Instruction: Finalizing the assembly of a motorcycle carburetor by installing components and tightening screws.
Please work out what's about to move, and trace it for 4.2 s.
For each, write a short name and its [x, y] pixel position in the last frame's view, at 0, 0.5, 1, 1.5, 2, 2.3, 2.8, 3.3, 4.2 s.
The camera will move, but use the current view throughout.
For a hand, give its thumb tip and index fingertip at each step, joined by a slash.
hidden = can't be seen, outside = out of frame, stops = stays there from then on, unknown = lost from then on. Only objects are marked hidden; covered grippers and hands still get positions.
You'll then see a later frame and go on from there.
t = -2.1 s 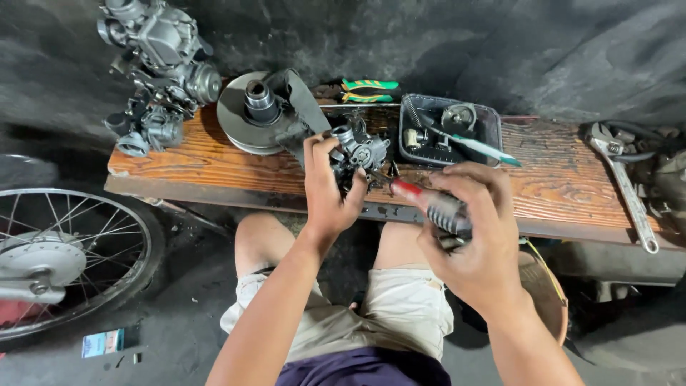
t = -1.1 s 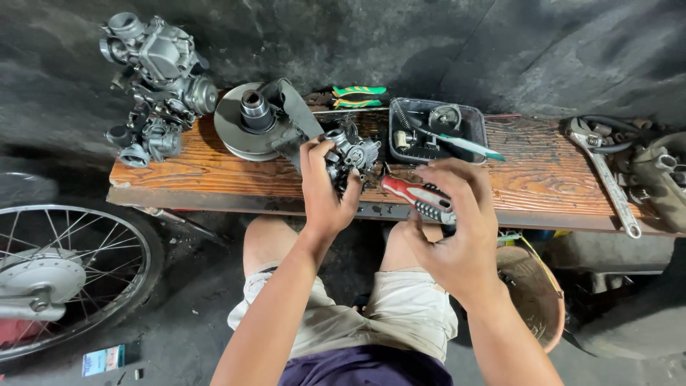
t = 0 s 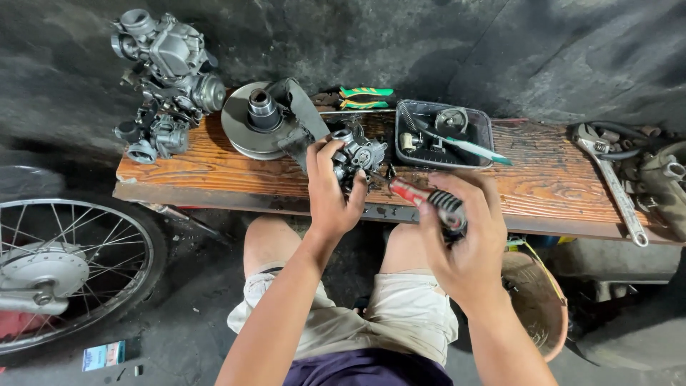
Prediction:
stars-and-stripes screwdriver: [420, 198] [420, 193] [420, 201] [425, 204] [426, 204] [424, 204] [426, 203] [439, 201] [461, 182]
right hand: [428, 199]/[435, 178] [431, 202]/[438, 164] [426, 215]/[440, 177] [426, 212]/[440, 185] [439, 208]/[439, 190] [437, 207]/[445, 183] [424, 212]/[438, 186] [449, 204]/[457, 188] [464, 184]/[470, 178]

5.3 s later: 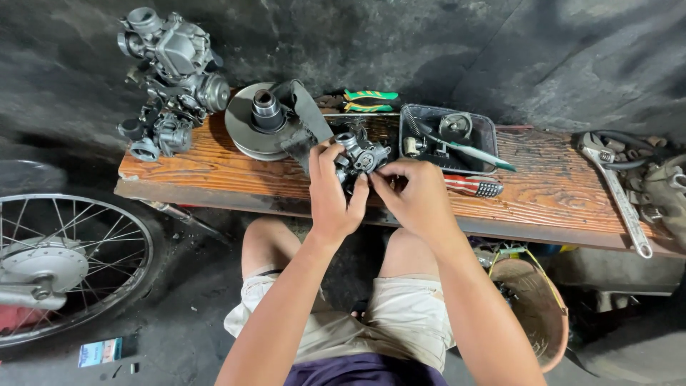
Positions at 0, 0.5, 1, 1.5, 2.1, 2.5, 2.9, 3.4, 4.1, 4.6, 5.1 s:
stars-and-stripes screwdriver: [464, 186] [464, 186] [464, 186] [464, 186] [460, 187] [464, 205] [428, 214] [425, 213] [425, 213] [429, 201] [424, 199]
left hand: [359, 173]/[344, 151] [358, 174]/[344, 151] [360, 175]/[342, 151] [361, 175]/[343, 151] [364, 173]/[345, 149] [368, 173]/[347, 143] [369, 179]/[353, 150] [371, 181]/[359, 154] [375, 182]/[364, 152] [377, 181]/[375, 148] [373, 180]/[367, 147]
right hand: [375, 176]/[375, 183] [374, 174]/[374, 174] [394, 172]/[391, 166] [402, 186]/[400, 179] [460, 194]/[474, 180] [459, 213]/[478, 200] [425, 223]/[442, 211] [426, 218]/[442, 208] [420, 220]/[435, 207] [429, 212]/[432, 200] [431, 214]/[444, 187]

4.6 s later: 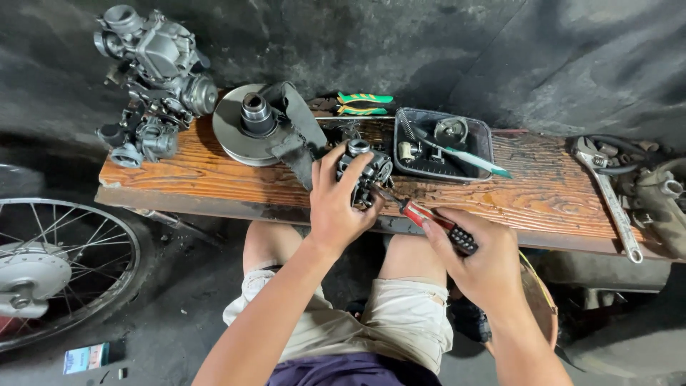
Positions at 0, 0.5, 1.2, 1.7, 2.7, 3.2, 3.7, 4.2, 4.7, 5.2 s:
left hand: [372, 188]/[370, 155] [368, 187]/[362, 154] [370, 187]/[362, 154] [370, 187]/[364, 154] [367, 184]/[358, 152] stops
right hand: [426, 222]/[429, 210] [428, 225]/[442, 197] [441, 224]/[457, 202] [420, 228]/[470, 200] [462, 222]/[472, 195] [426, 230]/[467, 197] [439, 233]/[472, 202] [455, 229]/[467, 205] [430, 229]/[459, 203] [439, 227]/[464, 199]

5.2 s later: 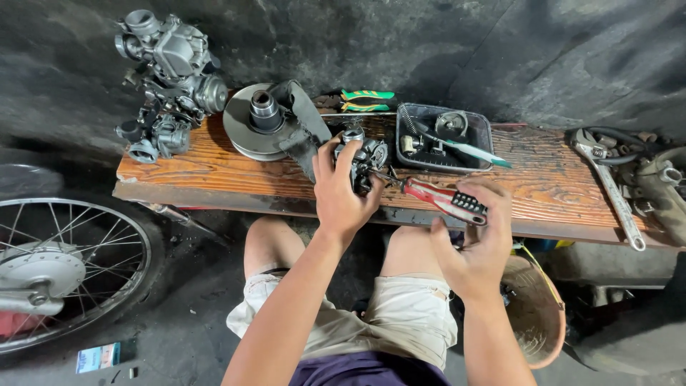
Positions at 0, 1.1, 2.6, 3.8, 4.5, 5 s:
stars-and-stripes screwdriver: [433, 195] [431, 200] [462, 184] [456, 191] stops
right hand: [441, 211]/[464, 183] [441, 215]/[464, 189] [459, 188]/[476, 178] [374, 170]/[371, 174] [375, 172]/[376, 170] [405, 197]/[405, 192]

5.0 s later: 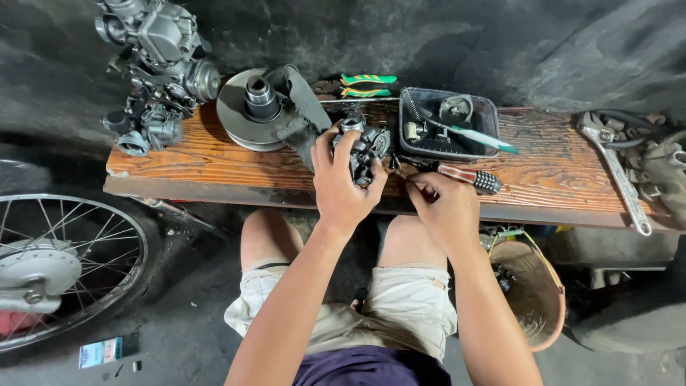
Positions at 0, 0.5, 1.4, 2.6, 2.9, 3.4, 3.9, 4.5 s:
small silver carburetor: [363, 148] [366, 149] [365, 150] [363, 151] [357, 152] [338, 153] [344, 153] [352, 154]
small metal bracket: hidden hidden [382, 166] [397, 160] [413, 152] hidden hidden hidden
left hand: [373, 161]/[357, 135] [376, 164]/[360, 136] [392, 168]/[360, 139] [393, 175]/[351, 139] [391, 177]/[340, 139] [376, 179]/[313, 142] [382, 191]/[325, 143] [387, 200]/[335, 140]
right hand: [408, 186]/[408, 181] [395, 170]/[396, 158] [378, 168]/[386, 156] [394, 171]/[399, 151] [413, 160]/[423, 143] [386, 157]/[382, 138] [357, 169]/[365, 159] [357, 168]/[367, 161]

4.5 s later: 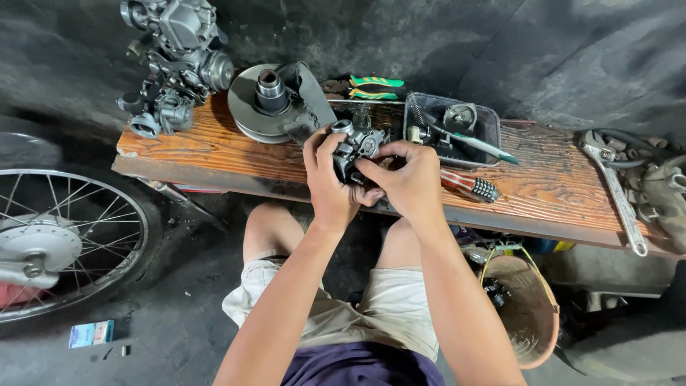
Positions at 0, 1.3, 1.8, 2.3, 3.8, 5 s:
small silver carburetor: [356, 150] [354, 151] [346, 150] [346, 152] [354, 168] [355, 164]
left hand: [386, 196]/[340, 136] [383, 195]/[338, 135] [372, 184]/[322, 133] [360, 194]/[319, 134] [371, 204]/[341, 121] [357, 185]/[346, 147]
right hand: [360, 165]/[370, 159] [367, 162]/[377, 160] [390, 162]/[386, 158] [395, 146]/[388, 139] [373, 188]/[388, 157] [378, 182]/[398, 157]

